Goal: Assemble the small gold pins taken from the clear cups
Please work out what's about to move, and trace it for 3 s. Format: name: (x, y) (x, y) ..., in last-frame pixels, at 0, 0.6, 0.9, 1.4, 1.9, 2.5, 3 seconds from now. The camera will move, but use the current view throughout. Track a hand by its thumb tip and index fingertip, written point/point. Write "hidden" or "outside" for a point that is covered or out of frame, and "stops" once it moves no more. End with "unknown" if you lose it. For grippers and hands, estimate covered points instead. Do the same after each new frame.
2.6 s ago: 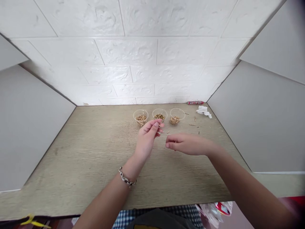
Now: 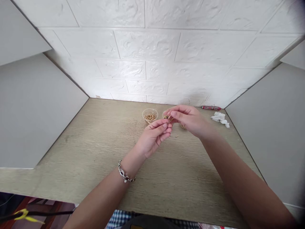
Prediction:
small gold pin: (168, 123) (169, 125) (167, 125) (167, 127) (165, 125) (166, 125) (174, 139)
small gold pin piece: (170, 117) (171, 122) (170, 124) (166, 123) (165, 126) (166, 127) hidden
left hand: (167, 126)/(169, 122) (168, 126)/(171, 122) (166, 125)/(168, 120) (166, 127)/(167, 119) (165, 125)/(165, 120) (165, 125)/(166, 116) (176, 142)/(176, 140)
right hand: (170, 112)/(166, 114) (172, 120)/(169, 123) (172, 121)/(168, 124) (168, 124)/(166, 126) (167, 128)/(166, 126) (169, 127)/(166, 127) (165, 115)/(161, 112)

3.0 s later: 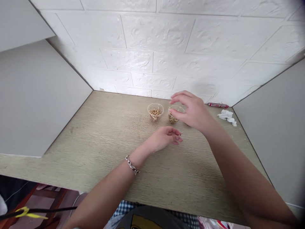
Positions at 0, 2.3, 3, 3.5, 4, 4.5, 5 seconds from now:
small gold pin: (180, 134) (173, 121) (175, 119) (176, 120) (172, 117) (173, 119) (173, 120)
small gold pin piece: hidden hidden (178, 114) (178, 116) (175, 116) (173, 120) (174, 120)
left hand: (182, 137)/(181, 135) (174, 120)/(172, 120) (176, 119)/(176, 118) (177, 120)/(177, 119) (173, 116)/(175, 118) stops

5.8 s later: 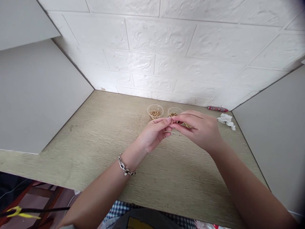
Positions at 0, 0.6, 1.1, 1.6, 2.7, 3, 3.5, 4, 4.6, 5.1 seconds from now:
small gold pin: (172, 121) (172, 118) (179, 125) (179, 125) (177, 124) (176, 123) (175, 122) (177, 122) (177, 125) (175, 123)
left hand: (173, 119)/(174, 121) (173, 116)/(173, 128) (179, 125)/(176, 134) (179, 126)/(178, 133) (178, 128)/(174, 134) (176, 127)/(172, 133) (177, 125)/(173, 135) (178, 125)/(176, 135) (179, 129)/(173, 139) (176, 128)/(171, 132)
right hand: (174, 125)/(170, 123) (183, 114)/(181, 121) (182, 115)/(187, 128) (181, 115)/(185, 128) (179, 120)/(186, 129) (177, 119)/(185, 128) (176, 117)/(177, 126) (177, 116)/(180, 127) (178, 123)/(185, 132) (176, 121)/(182, 130)

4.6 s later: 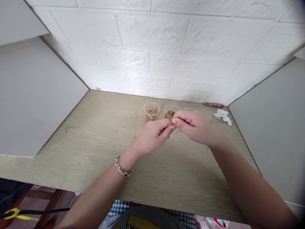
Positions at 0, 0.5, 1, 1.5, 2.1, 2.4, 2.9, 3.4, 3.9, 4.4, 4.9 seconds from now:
small gold pin: (173, 123) (171, 121) (173, 120) (171, 115) (165, 112) (166, 112) (189, 119) (188, 136) (188, 136) (190, 135) (192, 134)
left hand: (175, 127)/(169, 137) (172, 125)/(167, 130) (172, 125)/(167, 130) (170, 119)/(168, 129) (167, 114)/(172, 121) (168, 115)/(173, 122) (167, 124)/(172, 124) (167, 125)/(170, 123) (168, 126)/(171, 124) stops
right hand: (173, 120)/(180, 129) (172, 119)/(178, 127) (172, 116)/(182, 125) (183, 110)/(177, 111) (170, 122)/(165, 118) (170, 121)/(167, 119) (195, 116)/(193, 126) (190, 134)/(197, 142) (190, 134)/(196, 141) (188, 135)/(194, 142) (190, 133)/(194, 140)

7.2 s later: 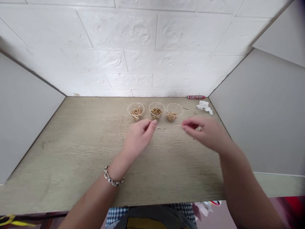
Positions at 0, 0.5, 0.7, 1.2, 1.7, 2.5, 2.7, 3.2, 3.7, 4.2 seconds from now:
small gold pin: (183, 126) (192, 124) stops
small gold pin: hidden hidden hidden hidden hidden hidden (151, 113) (162, 128) (154, 123) (143, 117)
left hand: (156, 122)/(152, 134) (150, 122)/(147, 132) (152, 125)/(148, 134) (155, 127)/(154, 128) (133, 108)/(138, 110) (138, 106)/(138, 109) (152, 113)/(150, 116) (163, 128)/(162, 127) (154, 125)/(157, 120) (143, 118)/(143, 115)
right hand: (185, 129)/(184, 131) (195, 125)/(195, 127) (195, 124)/(196, 125) (194, 125)/(195, 115) (191, 126)/(192, 118) (169, 133)/(166, 131) (168, 130)/(166, 132) (170, 127)/(165, 128) (169, 129)/(165, 129) (164, 132)/(162, 129)

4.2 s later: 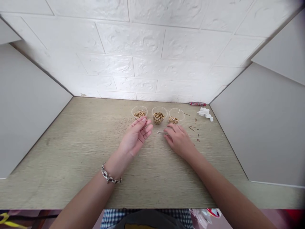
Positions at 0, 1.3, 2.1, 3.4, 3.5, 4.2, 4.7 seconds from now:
small gold pin: (146, 120) (157, 127) (161, 131) stops
left hand: (146, 121)/(146, 118) (156, 128)/(154, 127) (162, 129)/(162, 135) (159, 130)/(157, 140) stops
right hand: (166, 135)/(164, 132) (161, 111)/(161, 115) (165, 131)/(163, 132) (163, 133)/(162, 135) (163, 133)/(162, 135) (162, 133)/(161, 134) (163, 134)/(162, 137)

